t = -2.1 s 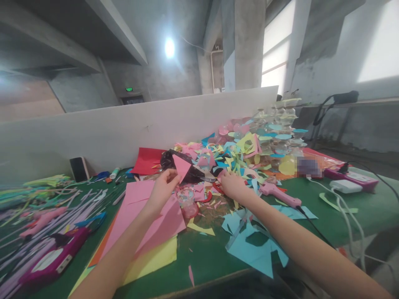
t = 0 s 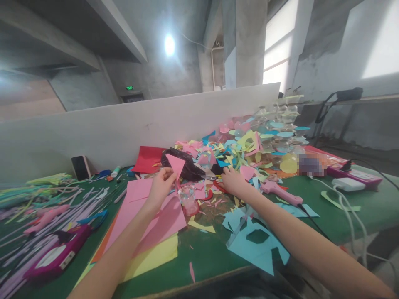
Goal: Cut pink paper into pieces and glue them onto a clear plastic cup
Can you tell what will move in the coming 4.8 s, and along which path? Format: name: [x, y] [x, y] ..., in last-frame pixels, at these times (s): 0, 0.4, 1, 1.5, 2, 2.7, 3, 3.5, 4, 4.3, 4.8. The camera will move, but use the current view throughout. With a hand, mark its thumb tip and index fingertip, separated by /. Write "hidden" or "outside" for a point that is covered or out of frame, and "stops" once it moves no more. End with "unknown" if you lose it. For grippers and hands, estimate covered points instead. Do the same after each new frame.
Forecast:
red and yellow scissors: [216, 180] [216, 180] [211, 166] [208, 177] [206, 184] stops
right hand: [219, 183]/[224, 179] [222, 180]/[224, 178] [208, 173]/[216, 168] [200, 180]/[210, 181] [197, 189]/[207, 188] [196, 190]/[208, 191] [197, 191]/[205, 189] [197, 190]/[206, 190] [197, 191]/[208, 191] [196, 191]/[209, 191] [195, 191]/[205, 188]

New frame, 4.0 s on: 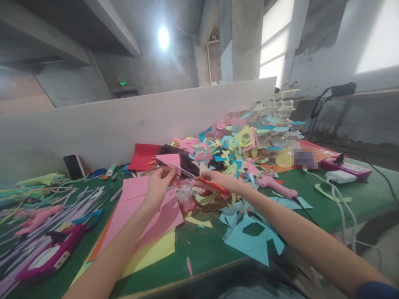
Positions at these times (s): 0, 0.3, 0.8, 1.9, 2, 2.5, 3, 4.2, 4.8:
folded pink paper piece: [171, 160] [171, 161] [173, 161] [173, 162] [175, 163] [175, 163] [178, 165] stops

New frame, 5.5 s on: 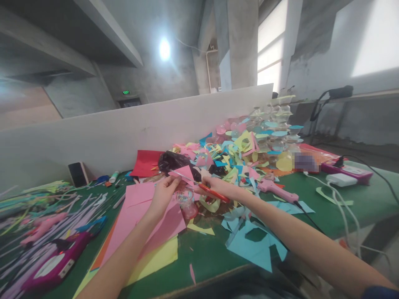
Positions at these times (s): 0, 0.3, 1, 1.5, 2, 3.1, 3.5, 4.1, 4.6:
right hand: [193, 194]/[207, 189] [193, 196]/[206, 191] [193, 194]/[205, 190] [193, 193]/[207, 190] [193, 194]/[205, 191] [195, 196]/[205, 191] [195, 199]/[205, 191] [195, 195]/[208, 190] [196, 186]/[210, 185]

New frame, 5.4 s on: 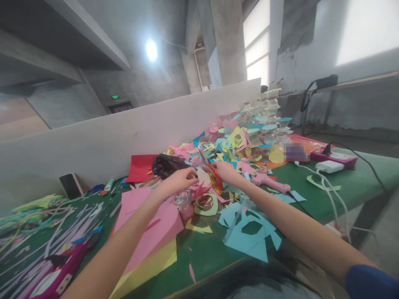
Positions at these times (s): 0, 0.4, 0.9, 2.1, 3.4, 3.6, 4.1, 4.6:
folded pink paper piece: [194, 183] [193, 180] [193, 176] [173, 176] [187, 176] stops
red and yellow scissors: [211, 170] [216, 177] [217, 182] [227, 191] stops
left hand: [199, 180]/[196, 179] [203, 189]/[197, 190] [195, 174]/[189, 179] [171, 177]/[169, 181] [182, 176]/[184, 181] [183, 177]/[185, 177] [189, 185]/[188, 172] [186, 183]/[188, 182]
right hand: [204, 168]/[213, 176] [206, 171]/[215, 176] [210, 173]/[220, 172] [235, 166]/[224, 165] [188, 185]/[190, 179] [188, 183]/[193, 182] [188, 177]/[198, 181] [185, 179]/[194, 182]

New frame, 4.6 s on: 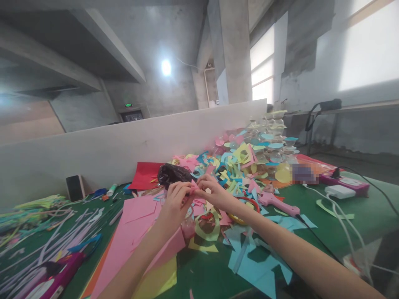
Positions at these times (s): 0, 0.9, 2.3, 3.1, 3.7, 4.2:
folded pink paper piece: [195, 189] [194, 192] [192, 189] [196, 191] [209, 200] [209, 200]
clear plastic cup: [188, 224] [188, 224] [188, 224] [188, 224] [189, 220] [190, 194]
left hand: [193, 195]/[195, 194] [189, 191]/[184, 188] [186, 191]/[185, 190] [189, 188]/[187, 182] [186, 223]/[188, 209] [194, 198]/[188, 191]
right hand: [192, 191]/[201, 195] [198, 188]/[197, 195] [201, 181]/[207, 190] [199, 184]/[199, 184] [210, 191]/[208, 184] unknown

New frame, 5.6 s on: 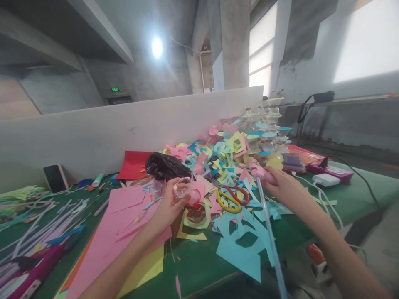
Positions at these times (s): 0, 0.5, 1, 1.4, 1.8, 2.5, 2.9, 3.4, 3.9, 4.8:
clear plastic cup: [185, 191] [194, 208] [196, 204] [197, 204] [198, 205] [198, 205] [196, 205] [194, 200] [194, 200] [192, 196]
pink hot glue gun: [262, 174] [244, 179] [240, 181] [238, 186] [237, 187] stops
left hand: [189, 192]/[182, 181] [193, 200]/[194, 197] [199, 211]/[199, 201] [199, 213]/[200, 202] [199, 213]/[200, 201] [199, 213]/[200, 202] [198, 211]/[198, 202] [197, 208]/[195, 201] [197, 207]/[196, 199] [196, 203]/[191, 199]
right hand: [262, 179]/[262, 175] [240, 185]/[252, 199] [236, 189]/[247, 203] [232, 196]/[249, 212] [231, 197]/[249, 213] [231, 197]/[249, 213] [231, 197]/[249, 214] [231, 197]/[251, 218] stops

